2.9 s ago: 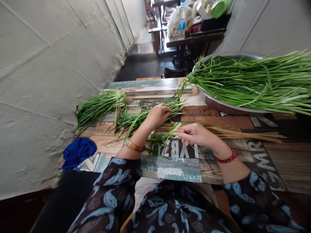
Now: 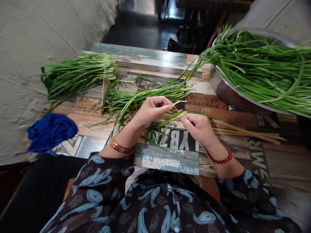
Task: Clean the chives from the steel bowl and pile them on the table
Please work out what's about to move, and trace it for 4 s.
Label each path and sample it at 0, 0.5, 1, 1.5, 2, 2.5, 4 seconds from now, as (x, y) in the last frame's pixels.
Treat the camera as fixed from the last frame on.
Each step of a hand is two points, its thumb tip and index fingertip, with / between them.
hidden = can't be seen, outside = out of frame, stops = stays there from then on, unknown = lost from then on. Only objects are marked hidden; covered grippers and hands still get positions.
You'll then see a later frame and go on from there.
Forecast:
thin bamboo skewer: (178, 112) (181, 119) (180, 116) (181, 117) (182, 124) (182, 124) (179, 112)
single chive stalk: (137, 104) (139, 113) (140, 113) hidden hidden hidden hidden
single chive stalk: hidden hidden hidden hidden (140, 96) (142, 94) (134, 103)
left hand: (176, 108)/(172, 110) (179, 115)/(173, 118) (178, 111)/(172, 118) (180, 115)/(176, 121) (170, 101)/(175, 101) (173, 99)/(173, 100) (173, 103)/(171, 106)
right hand: (181, 119)/(174, 124) (179, 118)/(176, 125) (179, 118)/(176, 124) (179, 119)/(175, 126) (180, 124)/(179, 132) (181, 123)/(178, 130) (181, 119)/(175, 121)

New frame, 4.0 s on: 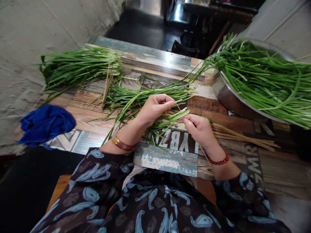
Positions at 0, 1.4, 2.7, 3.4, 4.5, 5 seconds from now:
thin bamboo skewer: (182, 113) (182, 113) (183, 116) (179, 123) (182, 115) (182, 112)
left hand: (178, 104)/(174, 107) (177, 104)/(174, 108) (183, 109)/(178, 117) (175, 101)/(176, 103) (179, 103)/(177, 105) (180, 104)/(177, 107)
right hand: (184, 120)/(177, 122) (184, 120)/(176, 123) (182, 118)/(177, 124) (181, 124)/(178, 132) (184, 120)/(176, 123) (184, 119)/(177, 123)

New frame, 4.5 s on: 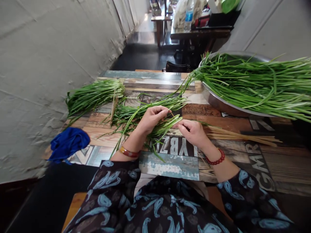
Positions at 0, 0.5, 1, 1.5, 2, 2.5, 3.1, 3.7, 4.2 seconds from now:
left hand: (171, 112)/(171, 114) (172, 113)/(170, 116) (171, 113)/(170, 115) (171, 114)/(169, 117) (172, 115)/(170, 118) (170, 112)/(170, 116) (173, 116)/(171, 120) (173, 114)/(170, 121) (176, 119)/(173, 125)

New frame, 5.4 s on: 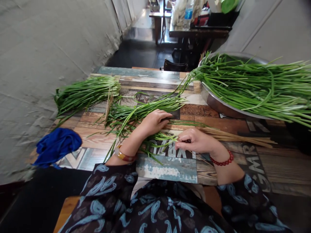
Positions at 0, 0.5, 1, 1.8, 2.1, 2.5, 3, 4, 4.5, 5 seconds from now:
thin bamboo skewer: (178, 140) (178, 140) (177, 140) (178, 141) (177, 141) (190, 150) (178, 129) (176, 126) stops
small bunch of chives: (159, 138) (160, 138) (160, 136) (164, 140) (162, 141) (159, 131) stops
single chive stalk: hidden hidden (152, 113) (153, 118) (149, 117) (132, 119) stops
left hand: (168, 121)/(173, 118) (167, 117)/(169, 113) (168, 118)/(170, 114) (178, 123)/(180, 118) (173, 121)/(174, 121) (163, 113)/(164, 112) (166, 116)/(168, 117) (166, 117)/(168, 117) (166, 117)/(167, 120) (166, 117)/(166, 120)
right hand: (175, 146)/(180, 152) (175, 145)/(178, 152) (174, 144)/(177, 150) (174, 146)/(177, 152) (174, 146)/(176, 152) (177, 133)/(173, 138) (176, 130)/(171, 132) stops

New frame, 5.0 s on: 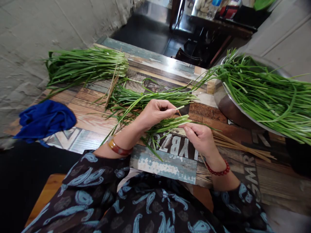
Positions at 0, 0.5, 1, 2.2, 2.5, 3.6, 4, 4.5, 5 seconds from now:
single chive stalk: (141, 104) (141, 105) (143, 110) (140, 106) (140, 106) (140, 107) (140, 108) (141, 111) hidden
left hand: (179, 112)/(177, 115) (180, 114)/(177, 118) (182, 120)/(181, 122) (180, 112)/(178, 115) (179, 112)/(178, 115) (179, 114)/(177, 116) (180, 113)/(180, 115) (179, 117)/(177, 121) (183, 117)/(175, 125)

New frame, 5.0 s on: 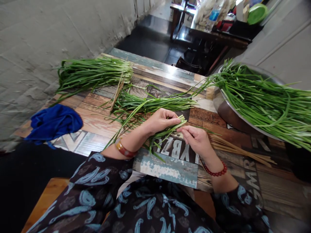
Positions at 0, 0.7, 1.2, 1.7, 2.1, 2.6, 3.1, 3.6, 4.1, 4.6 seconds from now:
thin bamboo skewer: (184, 128) (201, 153) (201, 154) (200, 152) (200, 153) (186, 128) stops
small bunch of chives: (165, 131) (167, 129) (171, 130) (170, 131) (169, 129) stops
single chive stalk: hidden hidden (160, 100) (158, 101) (152, 102) (147, 105) stops
left hand: (184, 121)/(177, 129) (178, 107)/(179, 105) (181, 108)/(181, 109) (182, 108)/(182, 110) (183, 103)/(181, 104) (180, 114)/(177, 116) (180, 118)/(180, 118) stops
right hand: (182, 130)/(176, 133) (185, 134)/(180, 139) (185, 135)/(181, 139) (186, 135)/(180, 140) (186, 134)/(181, 139) (186, 132)/(179, 135) stops

